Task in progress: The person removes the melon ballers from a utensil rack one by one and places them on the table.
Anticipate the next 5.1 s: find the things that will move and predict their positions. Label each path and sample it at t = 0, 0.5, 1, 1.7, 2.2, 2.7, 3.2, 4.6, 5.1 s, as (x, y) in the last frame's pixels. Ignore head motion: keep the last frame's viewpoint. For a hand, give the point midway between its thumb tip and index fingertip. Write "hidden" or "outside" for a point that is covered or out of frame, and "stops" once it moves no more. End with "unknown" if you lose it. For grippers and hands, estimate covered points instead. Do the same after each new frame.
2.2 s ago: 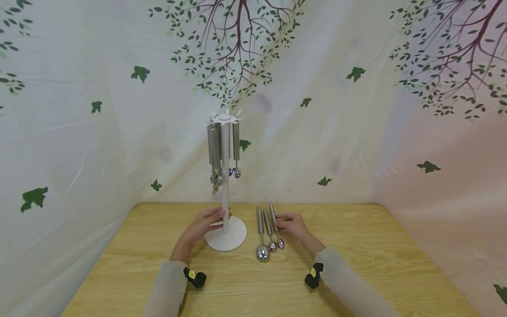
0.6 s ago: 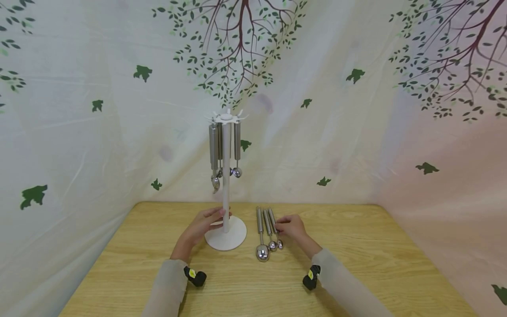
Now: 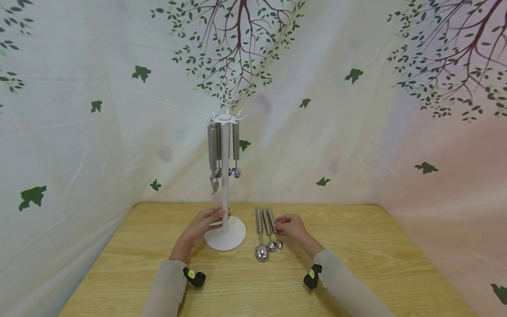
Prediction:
small oval steel melon baller: (215, 158) (215, 158) (215, 158) (215, 158) (214, 158) (212, 160) (210, 161) (255, 203) (274, 212)
right hand: (276, 223) (272, 208) (251, 184) (221, 157) (216, 157) (213, 161) (211, 160) (255, 202) (273, 211)

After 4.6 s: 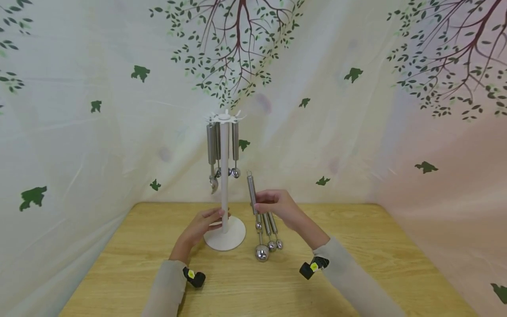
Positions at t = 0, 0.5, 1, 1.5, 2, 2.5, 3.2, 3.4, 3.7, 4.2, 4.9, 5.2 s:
small oval steel melon baller: (254, 203) (273, 212) (282, 219) (284, 223) (283, 226) stops
right hand: (254, 202) (273, 211) (283, 216) (285, 220) (283, 222) (282, 223) (282, 224) (281, 225) (282, 225) (283, 227) (283, 227) (282, 222)

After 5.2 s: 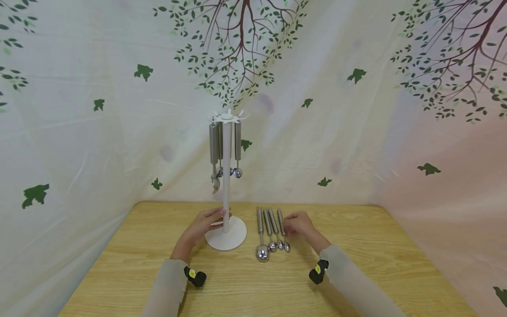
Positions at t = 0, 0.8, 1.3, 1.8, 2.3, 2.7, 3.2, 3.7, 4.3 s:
medium round steel melon baller: (238, 151) (238, 151) (237, 150) (240, 152) (241, 153) (242, 153) (245, 150) (246, 149) (251, 149)
right hand: (284, 223) (251, 176) (241, 153) (239, 152) (240, 152) (241, 150) (243, 148) (246, 146) (249, 149)

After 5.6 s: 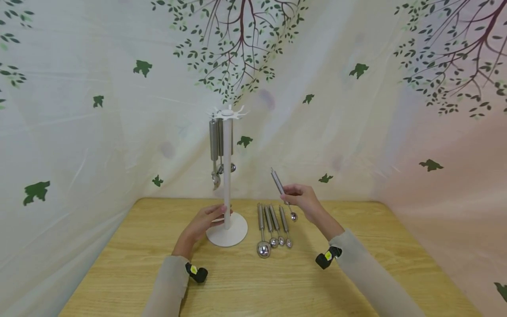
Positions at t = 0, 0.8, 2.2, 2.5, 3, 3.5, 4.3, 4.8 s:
medium round steel melon baller: (283, 195) (295, 217) (295, 225) (294, 227) (293, 227) stops
right hand: (283, 193) (293, 213) (293, 224) (293, 224) (292, 223) (290, 223) (292, 222) (286, 210)

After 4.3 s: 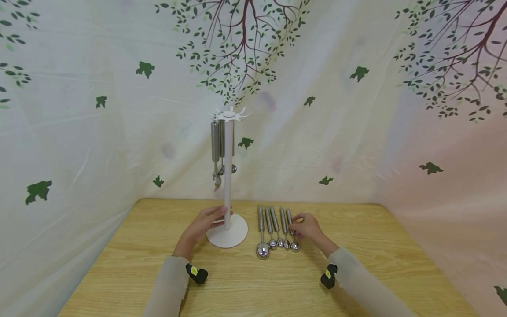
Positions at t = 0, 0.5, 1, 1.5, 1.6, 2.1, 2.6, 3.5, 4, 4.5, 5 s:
right hand: (292, 224) (286, 212) (262, 195) (239, 170) (235, 167) (220, 158) (217, 155) (212, 159) stops

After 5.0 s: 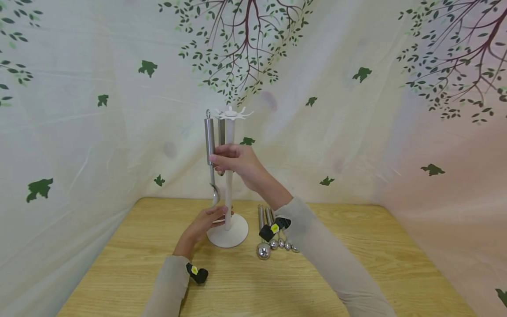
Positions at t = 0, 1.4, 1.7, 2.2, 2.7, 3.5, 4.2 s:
large oval steel melon baller: (212, 159) (265, 205) (281, 207) (295, 217) (301, 220) (301, 225) (301, 228)
right hand: (213, 156) (265, 205) (281, 207) (295, 212) (301, 216) (300, 220) (300, 221)

